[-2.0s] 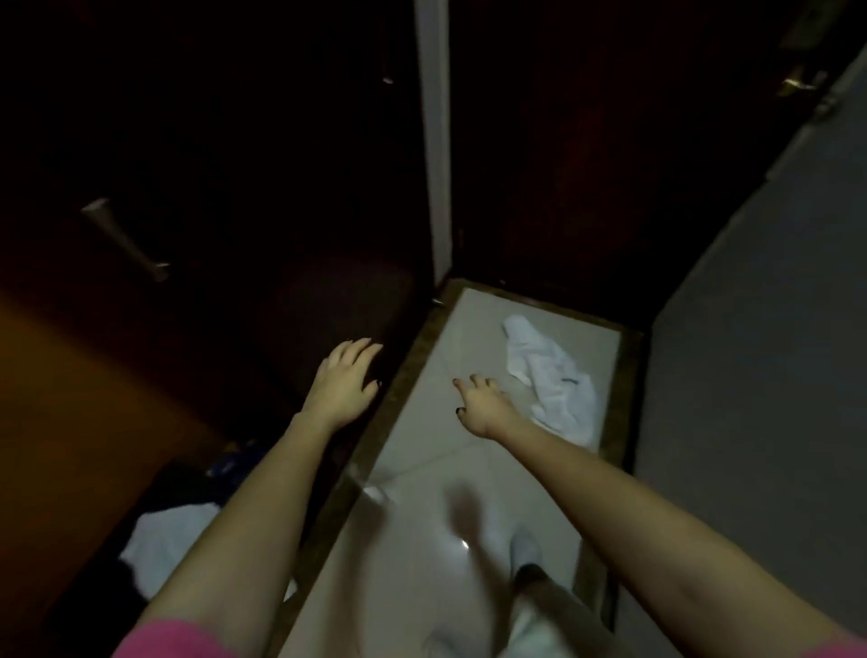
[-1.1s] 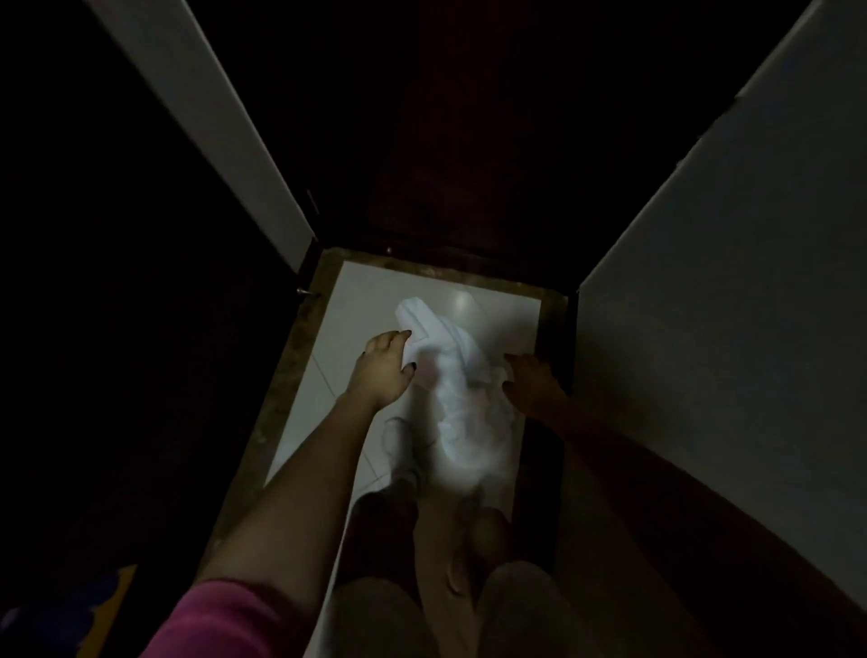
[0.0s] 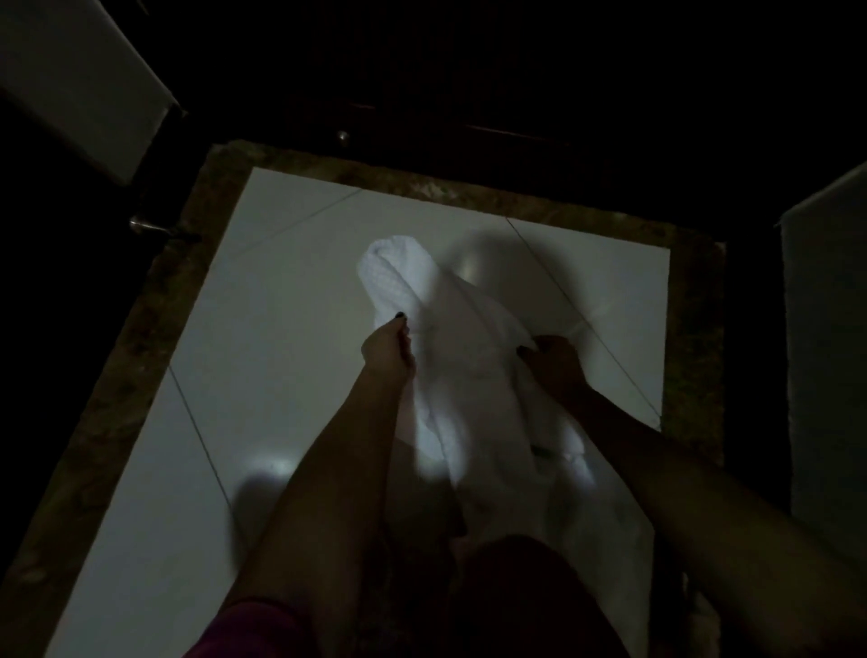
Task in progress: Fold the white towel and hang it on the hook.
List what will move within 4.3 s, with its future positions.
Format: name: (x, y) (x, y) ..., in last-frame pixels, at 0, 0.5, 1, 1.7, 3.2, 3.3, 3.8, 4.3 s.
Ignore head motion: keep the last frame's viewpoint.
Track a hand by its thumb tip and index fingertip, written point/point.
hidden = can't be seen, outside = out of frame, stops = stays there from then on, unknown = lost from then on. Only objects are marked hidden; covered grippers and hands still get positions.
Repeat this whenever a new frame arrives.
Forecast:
white textured towel: (467, 380) (547, 423) hidden hidden hidden hidden hidden hidden
left hand: (411, 317)/(412, 331) (387, 187)/(446, 242) unknown
right hand: (520, 349)/(530, 347) (546, 244)/(505, 216) unknown

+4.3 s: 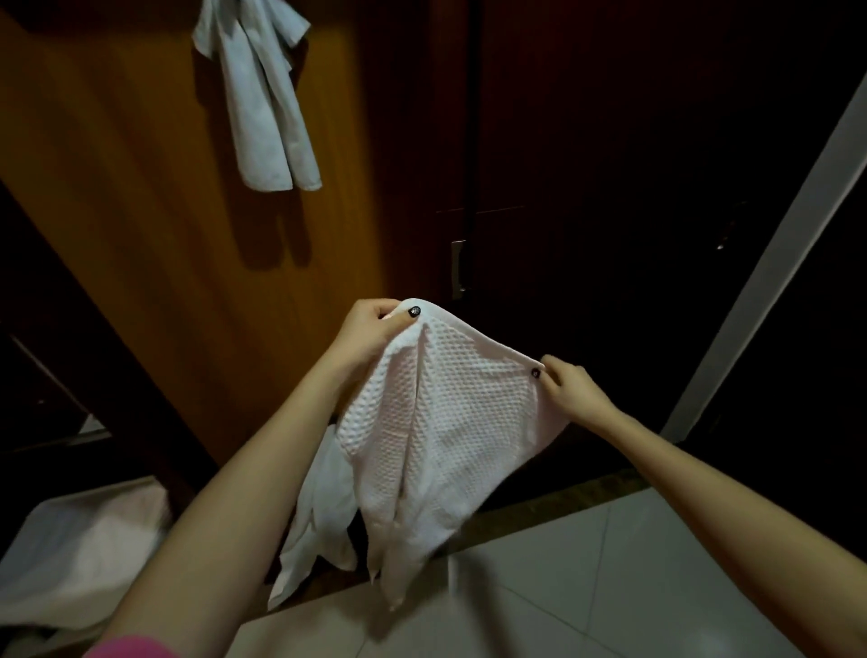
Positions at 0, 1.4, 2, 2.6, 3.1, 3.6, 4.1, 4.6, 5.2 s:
white textured towel: (440, 427) (436, 453) (474, 467) (485, 465) (432, 442) (390, 464) (369, 492) (381, 460) (410, 481)
left hand: (418, 308)/(417, 330) (429, 352)/(429, 355) (445, 358)/(436, 347) (462, 333)/(457, 338) (436, 323)/(430, 328) (351, 328)/(349, 333) (313, 347)/(309, 354) (294, 340)/(288, 350) (315, 339)/(312, 355)
right hand: (535, 373)/(540, 388) (454, 361)/(449, 366) (467, 355)/(455, 357) (518, 357)/(499, 320) (458, 363)/(451, 341) (412, 354)/(401, 348) (415, 353)/(413, 357) (423, 358)/(427, 358) (443, 329)/(445, 337)

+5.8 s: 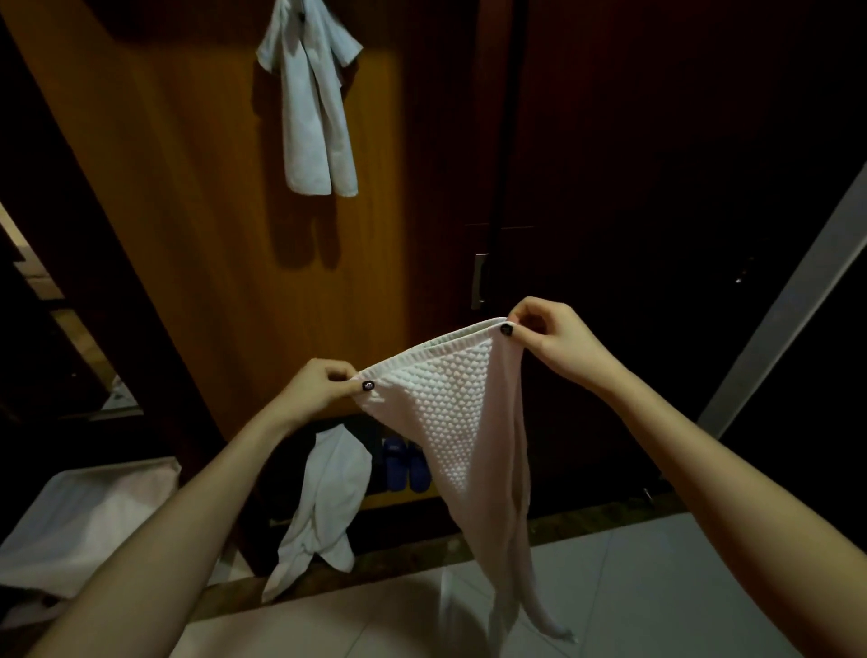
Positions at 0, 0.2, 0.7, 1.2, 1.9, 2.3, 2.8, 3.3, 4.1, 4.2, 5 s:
white textured towel: (467, 448) (481, 444) (449, 439) (436, 436) (454, 431) (448, 437) (445, 444) (461, 460) (460, 428) (464, 412) (476, 349)
left hand: (372, 386)/(364, 396) (392, 373)/(384, 380) (396, 290)/(393, 288) (365, 282)/(366, 287) (436, 300)/(437, 295) (448, 311)/(457, 306) (435, 309)/(446, 292) (470, 344)/(472, 313) (438, 283)/(445, 257) (435, 256)/(441, 231) (468, 160)/(468, 152)
right hand: (504, 322)/(507, 330) (532, 323)/(538, 329) (555, 301)/(554, 293) (523, 293)/(527, 300) (469, 332)/(457, 313) (469, 309)/(471, 312) (441, 303)/(445, 310) (463, 322)/(466, 326) (496, 286)/(526, 291) (500, 246)/(523, 239) (495, 266)/(488, 252)

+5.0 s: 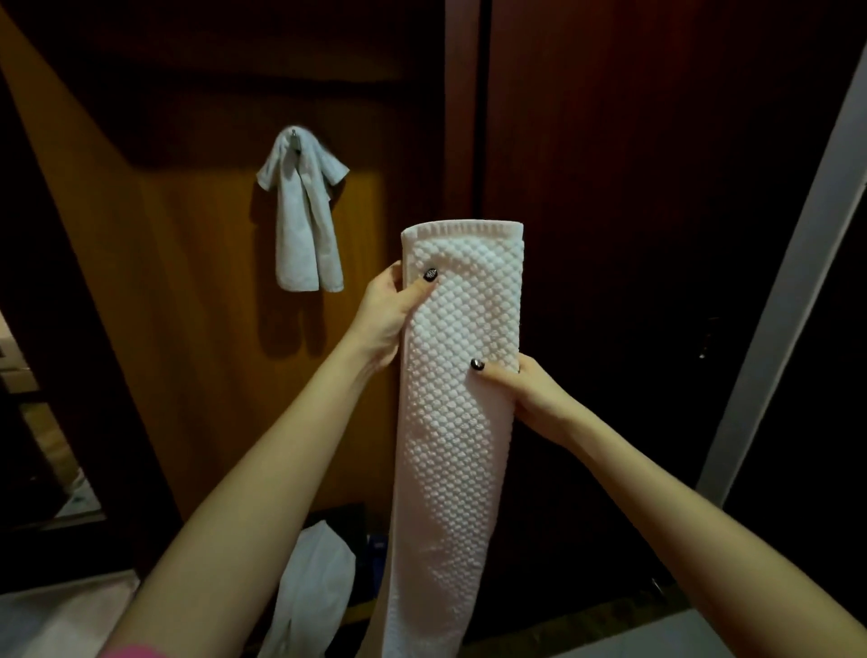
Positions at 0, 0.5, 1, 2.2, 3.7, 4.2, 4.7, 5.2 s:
white textured towel: (454, 441) (461, 441) (473, 449) (470, 429) (453, 489) (463, 484) (458, 458) (430, 456)
left hand: (439, 274)/(438, 267) (422, 418)/(417, 409) (433, 423)/(440, 417) (442, 404)/(435, 405) (416, 456)/(411, 458) (439, 471)/(440, 464) (436, 454)/(439, 446) (408, 448)/(408, 450)
right hand: (467, 363)/(461, 348) (478, 332)/(465, 334) (486, 340)/(474, 338) (488, 335)/(470, 335) (466, 389)/(457, 390) (479, 378)/(469, 381) (484, 360)/(465, 370) (458, 384)/(457, 367)

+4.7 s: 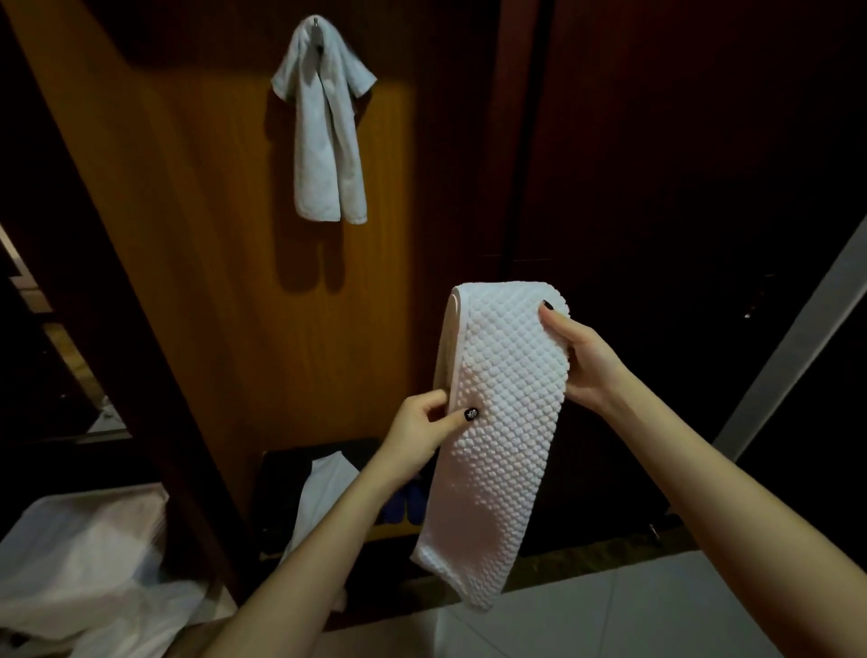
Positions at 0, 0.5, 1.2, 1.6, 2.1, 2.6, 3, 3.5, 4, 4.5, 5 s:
white textured towel: (499, 414) (467, 408) (456, 443) (462, 426) (459, 451) (481, 429) (500, 423) (496, 415) (494, 428) (499, 426) (448, 397)
left hand: (474, 407)/(478, 399) (443, 398)/(444, 401) (445, 376)/(442, 346) (454, 375)/(446, 346) (434, 363)/(427, 335) (450, 398)/(438, 380) (467, 419)/(456, 455) (472, 417)/(456, 429) (473, 432)/(456, 369) (481, 409)/(474, 392) (420, 367)/(428, 352)
right hand: (535, 309)/(512, 319) (502, 334)/(499, 315) (485, 379)/(472, 350) (475, 395)/(466, 356) (483, 386)/(467, 378) (497, 356)/(484, 346) (531, 320)/(513, 319) (562, 312)/(545, 309) (556, 317)/(541, 307) (555, 328)/(548, 319) (542, 355)/(545, 353)

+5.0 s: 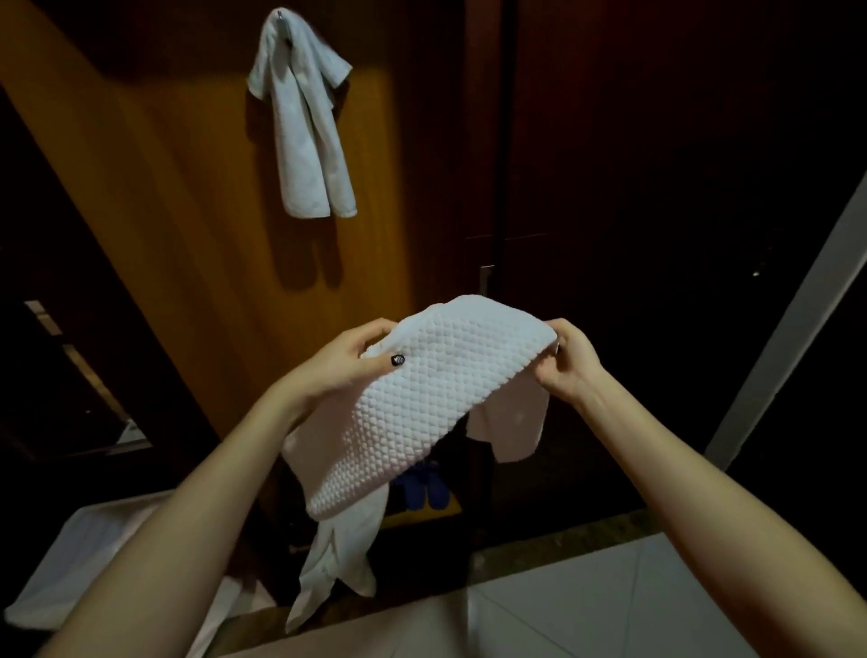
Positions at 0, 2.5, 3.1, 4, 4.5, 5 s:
white textured towel: (440, 380) (251, 57) (254, 78) (256, 83) (259, 86) (340, 95)
left hand: (408, 352)/(416, 337) (247, 25)/(250, 37) (257, 28)/(255, 13) (272, 124)/(256, 87) (270, 134)/(270, 118) (295, 225)/(282, 209)
right hand: (534, 331)/(536, 328) (343, 27)/(346, 37) (318, 25)/(317, 11) (354, 128)/(352, 105) (352, 141)/(351, 124) (366, 220)/(371, 205)

